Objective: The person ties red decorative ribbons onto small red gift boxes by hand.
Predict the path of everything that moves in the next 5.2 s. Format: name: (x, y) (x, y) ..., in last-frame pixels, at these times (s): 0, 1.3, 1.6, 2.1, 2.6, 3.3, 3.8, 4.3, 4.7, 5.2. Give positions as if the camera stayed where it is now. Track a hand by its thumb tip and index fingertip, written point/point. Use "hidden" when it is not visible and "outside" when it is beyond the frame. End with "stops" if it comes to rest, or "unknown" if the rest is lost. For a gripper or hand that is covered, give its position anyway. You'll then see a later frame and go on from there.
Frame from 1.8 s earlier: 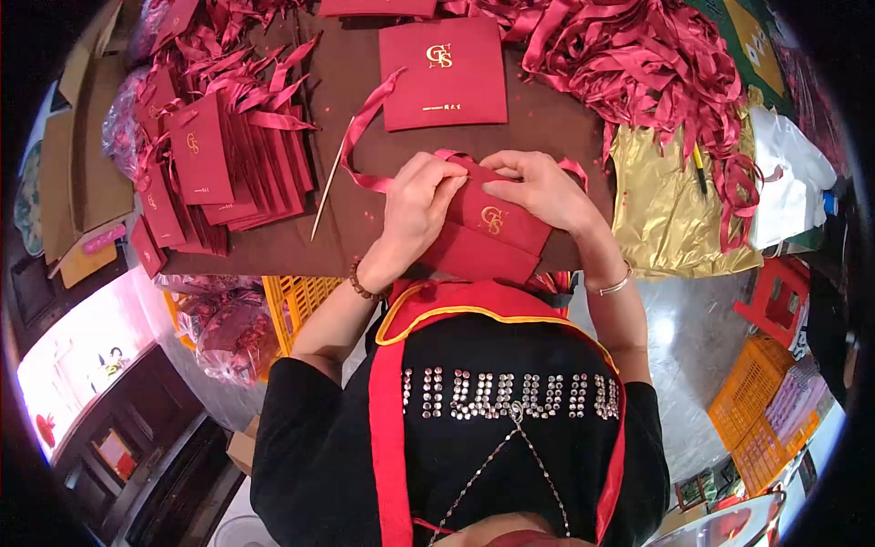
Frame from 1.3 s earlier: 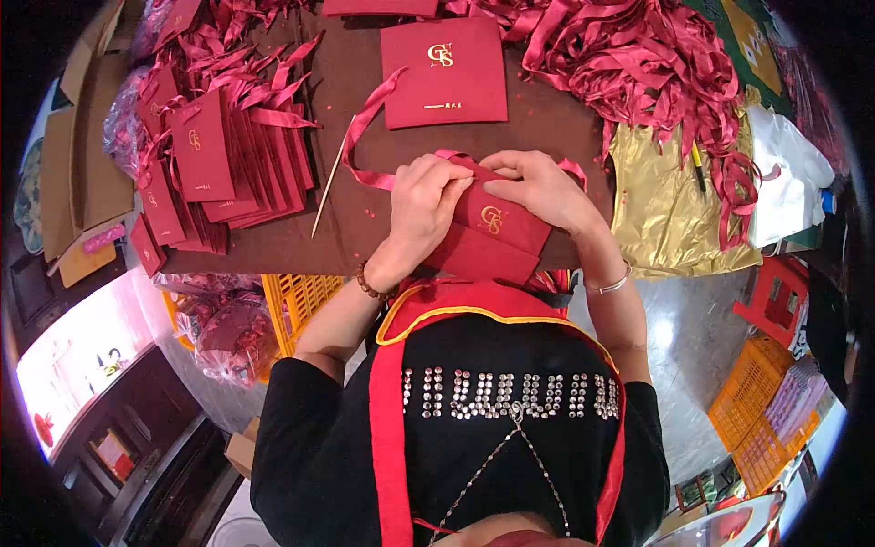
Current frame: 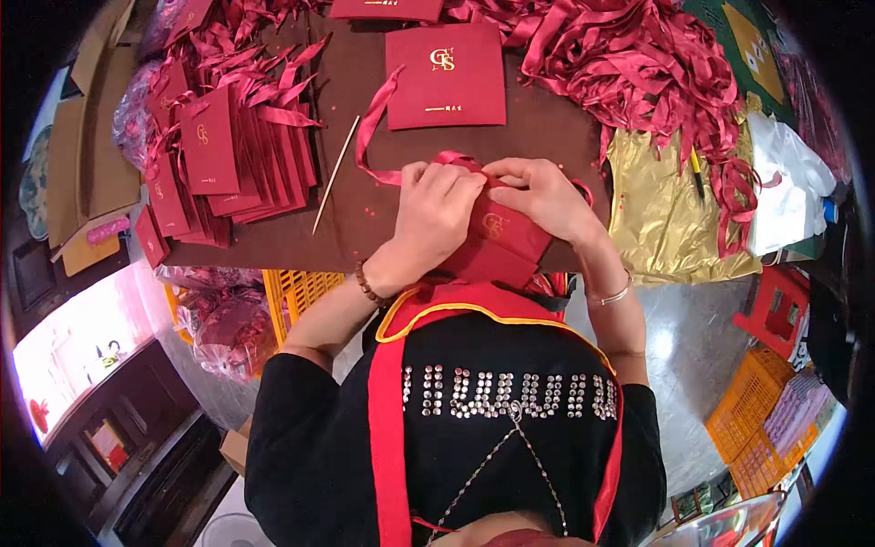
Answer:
red paper gift bag with gold logo: (492, 232) (470, 244) (473, 237) (474, 236) (482, 233) (482, 237) (483, 239) (492, 239) (502, 241) (507, 245)
red satin ribbon: (364, 161) (409, 208) (410, 206) (414, 207) (410, 207) (380, 226) (450, 192) (438, 183) (447, 182) (447, 183)
left hand: (476, 190)/(477, 186) (490, 155)/(489, 160) (484, 142)/(482, 150) (449, 145)/(457, 129) (398, 221)/(422, 183) (297, 266)/(313, 260) (439, 210)/(438, 209) (501, 224)/(498, 214) (508, 224)/(504, 213) (515, 223)/(513, 219)
right hand: (494, 197)/(482, 178) (477, 224)/(466, 202) (482, 212)/(472, 189) (501, 193)/(500, 169) (541, 208)/(534, 191) (531, 224)/(535, 197) (528, 224)/(535, 203) (536, 212)/(535, 209) (545, 216)/(536, 217) (544, 216)/(533, 220)

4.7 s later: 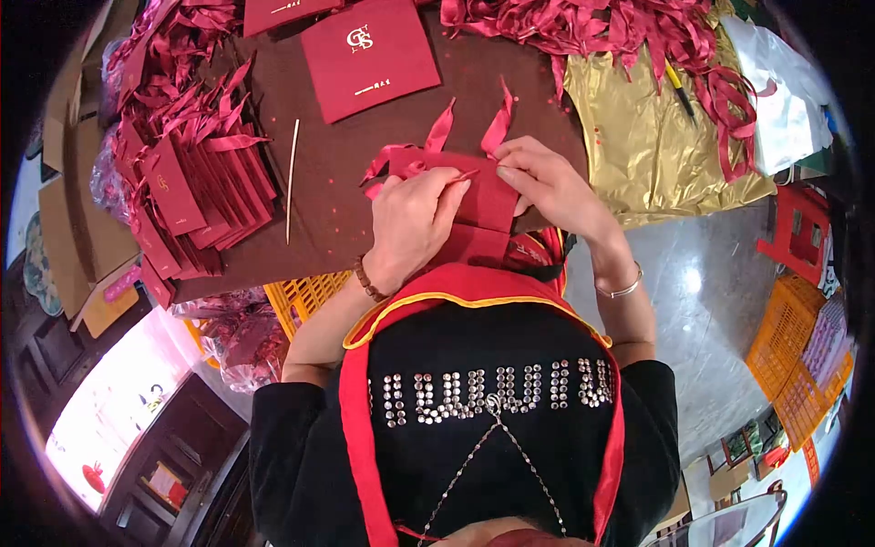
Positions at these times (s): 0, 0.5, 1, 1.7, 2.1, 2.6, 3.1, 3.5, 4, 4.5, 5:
red paper gift bag with gold logo: (462, 208) (468, 212) (470, 209) (473, 212) (448, 223) (444, 224) (440, 225) (440, 224) (422, 221) (431, 210) (434, 209)
red satin ribbon: (383, 161) (380, 163) (376, 172) (377, 176) (437, 200) (400, 206) (412, 227) (428, 223) (475, 165) (457, 175) (461, 177)
left hand: (463, 188)/(457, 177) (469, 185)/(466, 182) (473, 180)/(468, 180) (476, 191)/(468, 194) (449, 149)/(444, 148) (465, 162)/(450, 170) (465, 185)/(453, 189) (476, 163)/(466, 169) (552, 3)/(548, 17) (428, 178)/(428, 161) (437, 201)/(433, 194)
right hand: (503, 170)/(496, 173) (502, 170)/(494, 177) (499, 176)/(490, 172) (497, 180)/(485, 177) (480, 209)/(489, 177) (483, 197)/(494, 178) (479, 204)/(484, 184) (484, 208)/(481, 189) (470, 212)/(475, 196) (475, 190)/(477, 174) (469, 190)/(469, 170)

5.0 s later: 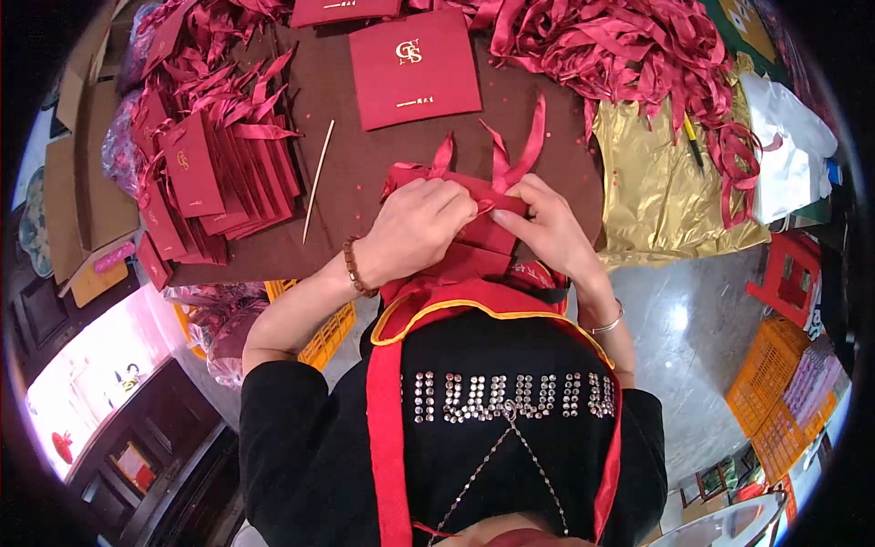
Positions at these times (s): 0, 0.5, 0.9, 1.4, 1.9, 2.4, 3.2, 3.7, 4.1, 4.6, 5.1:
red paper gift bag with gold logo: (462, 230) (464, 233) (453, 228) (450, 219) (464, 187) (290, 156) hidden hidden hidden hidden hidden
red satin ribbon: (492, 202) (497, 197) (474, 206) (475, 193) (500, 155) (278, 100) hidden hidden hidden hidden hidden
red paper gift bag with gold logo: (414, 68) (414, 68) (414, 68) (414, 68) (414, 68) (414, 68) (414, 68) (446, 105) (499, 167) (496, 186) (505, 179)
left hand: (468, 223)/(466, 215) (469, 213)/(470, 205) (427, 139)/(415, 144) (431, 126)/(430, 138) (398, 161)/(387, 133) (246, 199)/(231, 158) (229, 129)/(216, 110) (410, 125)/(398, 88) (454, 177)/(451, 144) (581, 129)/(595, 122) (566, 73)/(548, 64)
right hand: (499, 216)/(500, 197) (494, 218)/(496, 197) (495, 220)/(499, 205) (495, 228)/(505, 210) (512, 202)/(519, 180) (507, 166)/(513, 131) (500, 190)/(494, 169) (500, 182)/(515, 120) (547, 197)/(560, 164) (560, 213)/(571, 184) (564, 208)/(571, 182)

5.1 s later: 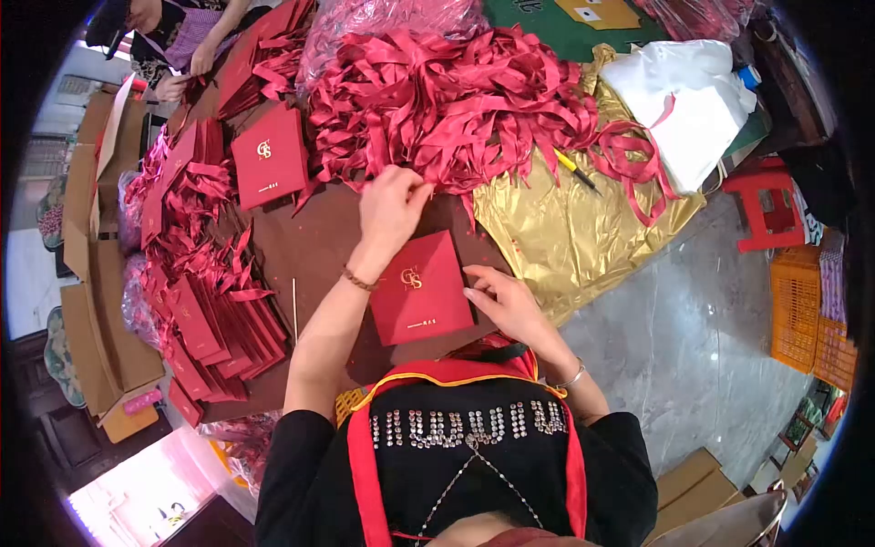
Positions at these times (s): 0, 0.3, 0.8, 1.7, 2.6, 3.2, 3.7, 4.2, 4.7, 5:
red paper gift bag with gold logo: (418, 289) (413, 288) (408, 288) (404, 290) (401, 293) (398, 310) (404, 312) stops
red satin ribbon: hidden (372, 158) (249, 100) (249, 205) (293, 222) (306, 255) (306, 260) (311, 256) stops
left hand: (429, 186)/(414, 186) (357, 163)/(350, 159) (206, 96)/(209, 89) (261, 273)/(262, 260) (299, 253)/(300, 241) (367, 292)/(365, 284) (365, 292)/(363, 285) (380, 286)/(377, 280) stops
right hand: (468, 293)/(469, 269) (461, 282)/(458, 261) (441, 256)/(437, 236) (432, 255)/(429, 237) (399, 265)/(395, 244) (397, 281)/(397, 264) (407, 275)/(405, 268) (405, 280)/(400, 272) stops

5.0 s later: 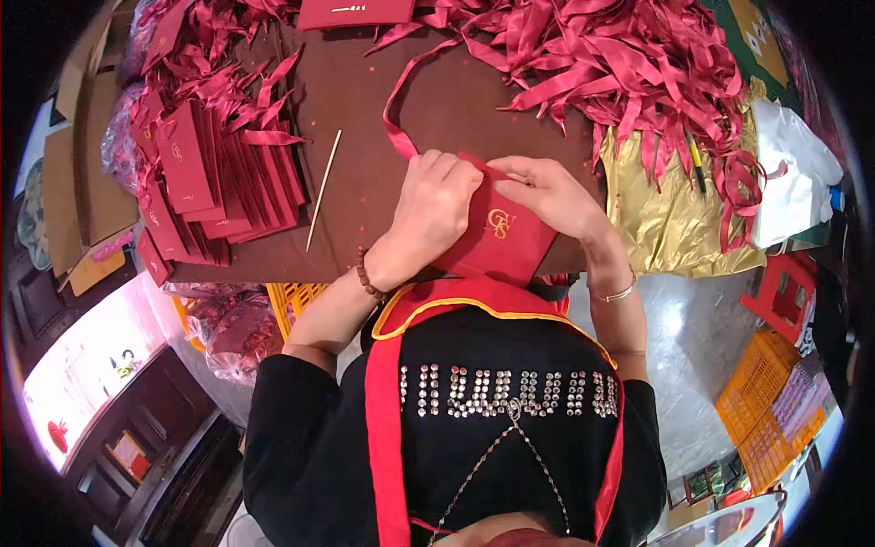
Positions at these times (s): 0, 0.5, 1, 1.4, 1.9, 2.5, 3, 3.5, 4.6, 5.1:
red paper gift bag with gold logo: (492, 227) (493, 231) (493, 236) (479, 248) (479, 254) (483, 253) (492, 239) (493, 238) (516, 241) (510, 242)
red satin ribbon: (390, 109) (400, 113) (409, 118) (431, 116) (428, 127) (436, 191) (391, 215) (417, 183) (439, 202) (432, 208)
left hand: (472, 181)/(471, 179) (475, 196)/(481, 187) (476, 188)/(475, 183) (471, 173)/(469, 179) (466, 216)/(461, 214) (485, 171)/(485, 155) (311, 251)/(338, 218) (364, 174)/(381, 170) (519, 229)/(520, 219) (523, 231)/(523, 223)
right hand: (500, 188)/(488, 170) (503, 193)/(489, 173) (500, 196)/(488, 172) (489, 216)/(491, 198) (488, 231)/(480, 208) (494, 222)/(485, 196) (502, 203)/(499, 181) (546, 191)/(541, 170) (550, 243)/(554, 209) (552, 232)/(558, 219)

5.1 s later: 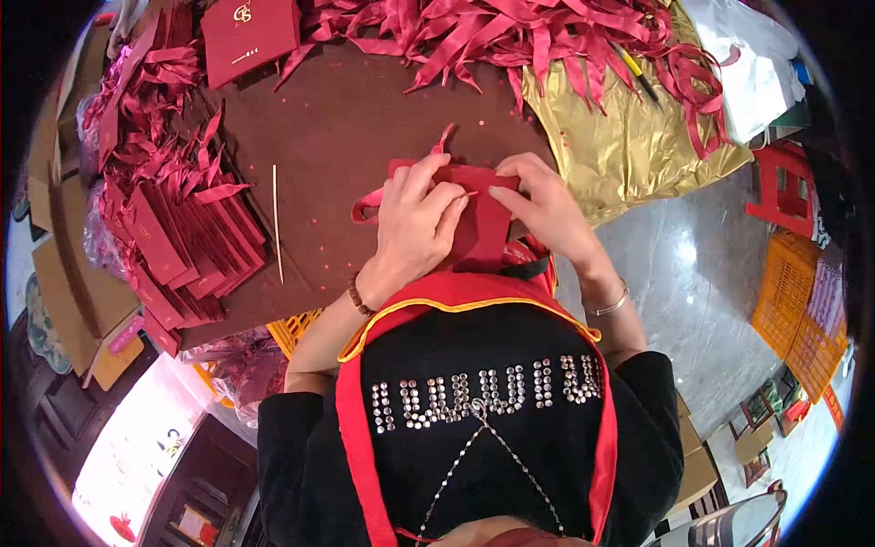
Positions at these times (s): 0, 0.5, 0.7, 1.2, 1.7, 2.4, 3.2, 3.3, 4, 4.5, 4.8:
red paper gift bag with gold logo: (458, 216) (459, 219) (460, 219) (456, 223) (455, 225) (442, 247) (435, 243) (431, 242) (427, 235) (418, 247) (408, 244)
red satin ribbon: (364, 208) (366, 205) (367, 207) (363, 222) (365, 225) (416, 242) (413, 276) (417, 273) (422, 244) (422, 224) (418, 215)
left hand: (463, 201)/(459, 192) (467, 197)/(461, 199) (470, 197)/(460, 200) (476, 211)/(470, 213) (472, 215)/(464, 221) (458, 191)/(454, 188) (459, 159)/(452, 168) (458, 150)/(452, 157) (426, 161)/(413, 178) (439, 159)/(411, 157) (475, 159)/(459, 153)
right hand: (497, 192)/(500, 177) (495, 189)/(499, 182) (495, 190)/(498, 182) (500, 204)/(498, 194) (496, 210)/(494, 196) (467, 232)/(484, 204) (476, 224)/(471, 209) (470, 226)/(465, 213) (470, 216)/(465, 198) (454, 225)/(451, 208) (449, 229)/(449, 214)

